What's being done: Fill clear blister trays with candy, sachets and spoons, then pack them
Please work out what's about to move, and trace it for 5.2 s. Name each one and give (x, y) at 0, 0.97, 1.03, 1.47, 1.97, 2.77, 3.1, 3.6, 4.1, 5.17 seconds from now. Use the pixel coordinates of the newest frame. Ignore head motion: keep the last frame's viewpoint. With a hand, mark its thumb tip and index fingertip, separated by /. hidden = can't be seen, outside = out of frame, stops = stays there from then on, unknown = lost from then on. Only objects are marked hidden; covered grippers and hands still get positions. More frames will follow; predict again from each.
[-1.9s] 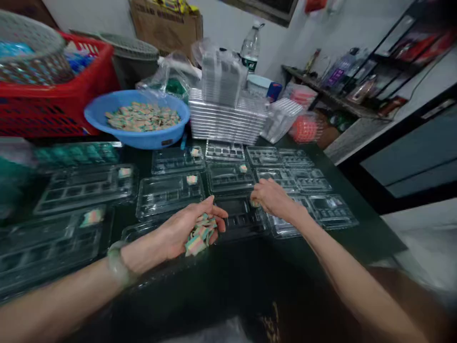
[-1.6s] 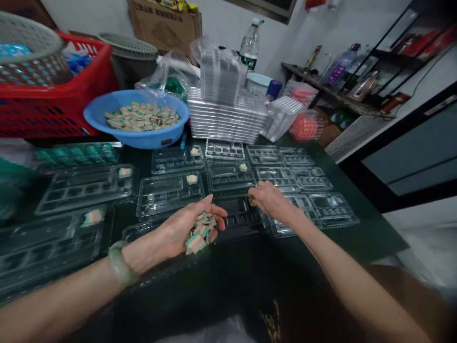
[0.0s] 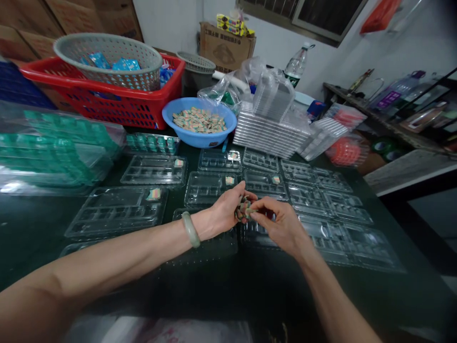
handful of orange-and-teal sachets: (243, 209) (242, 207) (244, 207) (251, 212) (260, 219) (248, 210) (243, 200) (232, 205) (231, 210) hidden
small stack of orange-and-teal sachets: (249, 212) (262, 210) (259, 211) (247, 200) (278, 216) (263, 210) (274, 173) (270, 156) stops
left hand: (246, 183)/(255, 197) (255, 197)/(257, 192) (257, 195)/(259, 191) unknown
right hand: (254, 213)/(250, 213) (266, 212)/(265, 210) (262, 212)/(260, 211) (244, 205)/(247, 203) (276, 217)/(281, 215) (267, 210)/(266, 208) (279, 174)/(277, 174) (273, 157)/(268, 156) (270, 158)/(269, 160) outside

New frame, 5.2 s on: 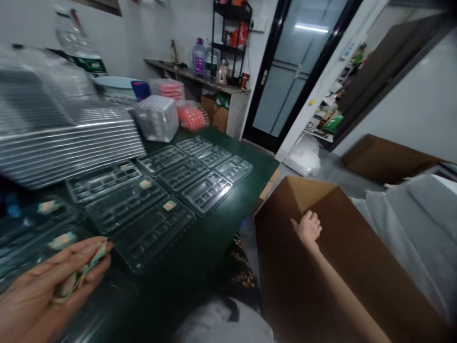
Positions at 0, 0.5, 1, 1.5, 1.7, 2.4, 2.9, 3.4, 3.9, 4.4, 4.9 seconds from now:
handful of orange-and-teal sachets: hidden hidden (132, 257) (137, 276) (126, 288) (122, 298) (123, 292) (118, 297) (111, 299) (117, 290) (115, 279)
small stack of orange-and-teal sachets: hidden hidden hidden hidden hidden hidden hidden (141, 259) (141, 259) (142, 251) (148, 249)
right hand: (296, 219)/(309, 213) (288, 236)/(290, 236) (284, 239)/(286, 240) (166, 264)/(138, 267) (151, 270)/(135, 283) (147, 279)/(134, 286) (151, 275)/(139, 276) (152, 250)/(154, 246) (152, 246)/(157, 244) (149, 245)/(153, 241) (155, 241)/(155, 240)

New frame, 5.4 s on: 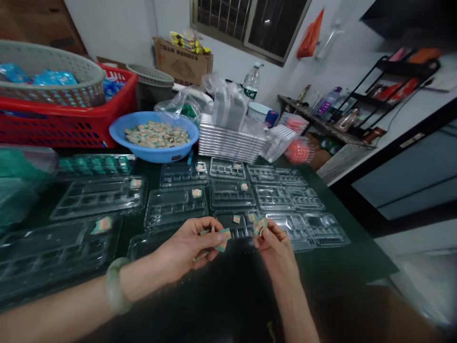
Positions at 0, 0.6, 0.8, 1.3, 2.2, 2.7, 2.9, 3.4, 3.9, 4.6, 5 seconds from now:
handful of orange-and-teal sachets: (216, 241) (197, 220) (204, 221) (213, 231) (217, 236) (219, 239) (219, 239) (220, 240) (243, 243) (238, 240) (236, 241)
small stack of orange-and-teal sachets: (260, 227) (311, 225) (318, 230) (300, 214) (299, 216) (299, 219) (296, 218) (299, 220) (302, 219) (297, 219) (300, 222)
left hand: (230, 231)/(223, 235) (209, 213)/(200, 208) (216, 218)/(207, 211) (226, 225)/(217, 219) (232, 232)/(221, 228) (230, 233)/(222, 231) (230, 234)/(222, 232) (231, 235)/(223, 233) (255, 235)/(254, 232) (251, 229)/(247, 230) (250, 231)/(246, 230)
right hand: (264, 228)/(264, 221) (312, 226)/(310, 220) (321, 229)/(314, 226) (307, 217)/(297, 216) (304, 218)/(295, 216) (303, 218)/(298, 218) (303, 222)/(301, 222) (308, 222)/(306, 226) (305, 221)/(303, 224) stops

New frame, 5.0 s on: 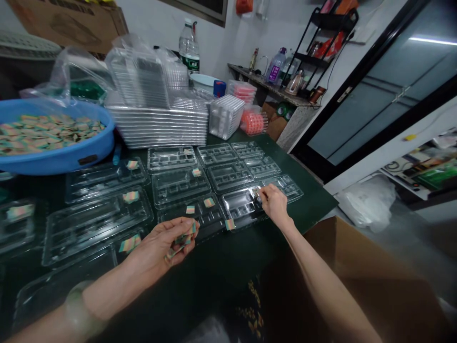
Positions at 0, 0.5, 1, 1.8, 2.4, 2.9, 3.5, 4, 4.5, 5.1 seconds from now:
handful of orange-and-teal sachets: (183, 240) (178, 244) (176, 246) (180, 246) (178, 249) (177, 249) (176, 250) (175, 252) (174, 251) (176, 248)
orange-and-teal sachet: (230, 224) (230, 224) (230, 224) (230, 224) (230, 224) (230, 224) (230, 224) (223, 233) (261, 194) (259, 194)
left hand: (197, 224)/(195, 223) (194, 225)/(192, 227) (191, 229)/(188, 225) (194, 232)/(190, 229) (194, 232)/(192, 231) (191, 233)/(189, 231) (189, 234)/(186, 231) (192, 233)/(191, 233) (186, 235)/(186, 232) (190, 231)/(188, 230)
right hand: (263, 191)/(259, 194) (262, 189)/(258, 189) (262, 186)/(260, 188) (260, 190)/(259, 192) (257, 192)/(256, 194) (263, 190)/(260, 193) (264, 192)/(262, 192) (230, 232)/(232, 226) (265, 193)/(263, 197) (265, 192)/(266, 195)

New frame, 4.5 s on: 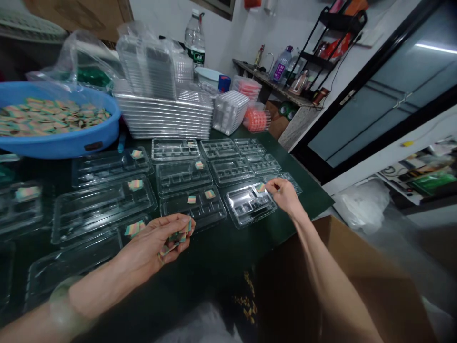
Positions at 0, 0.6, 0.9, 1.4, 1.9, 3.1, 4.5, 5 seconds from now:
handful of orange-and-teal sachets: (176, 237) (179, 235) (164, 227) (145, 228) (154, 219) (137, 241) (139, 259) (163, 227)
orange-and-teal sachet: (191, 199) (191, 199) (191, 199) (187, 199) (184, 197) (153, 228) hidden hidden
left hand: (188, 223)/(188, 220) (193, 220)/(190, 219) (180, 211)/(179, 213) (162, 205)/(163, 207) (166, 201)/(167, 205) (118, 190)/(169, 210) (145, 190)/(178, 232) (176, 208)/(182, 216)
right hand: (265, 188)/(263, 193) (264, 188)/(265, 191) (239, 189)/(237, 192) (191, 198)/(193, 202) (186, 196)/(190, 199) (164, 221)/(161, 225) (163, 241)/(157, 245) (182, 214)/(186, 208)

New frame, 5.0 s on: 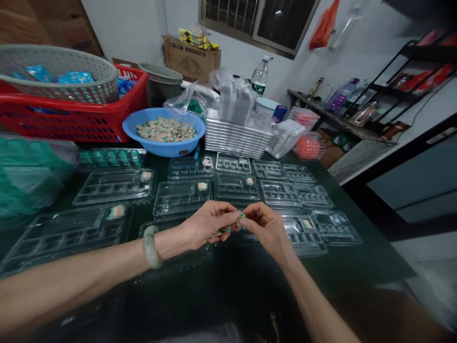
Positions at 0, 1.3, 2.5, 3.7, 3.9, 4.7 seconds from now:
handful of orange-and-teal sachets: (228, 226) (232, 214) (223, 217) (214, 201) (212, 204) (213, 206)
small stack of orange-and-teal sachets: (241, 218) (288, 184) (286, 186) (280, 189) stops
left hand: (243, 213)/(242, 222) (248, 201)/(245, 207) (236, 203)/(233, 205) (208, 181)/(219, 188) (209, 186)/(218, 192) (220, 206)/(220, 199)
right hand: (242, 220)/(244, 215) (288, 184)/(290, 185) (290, 187)/(287, 185) (216, 215)/(208, 208) (217, 219)/(209, 215) (224, 225)/(218, 226)

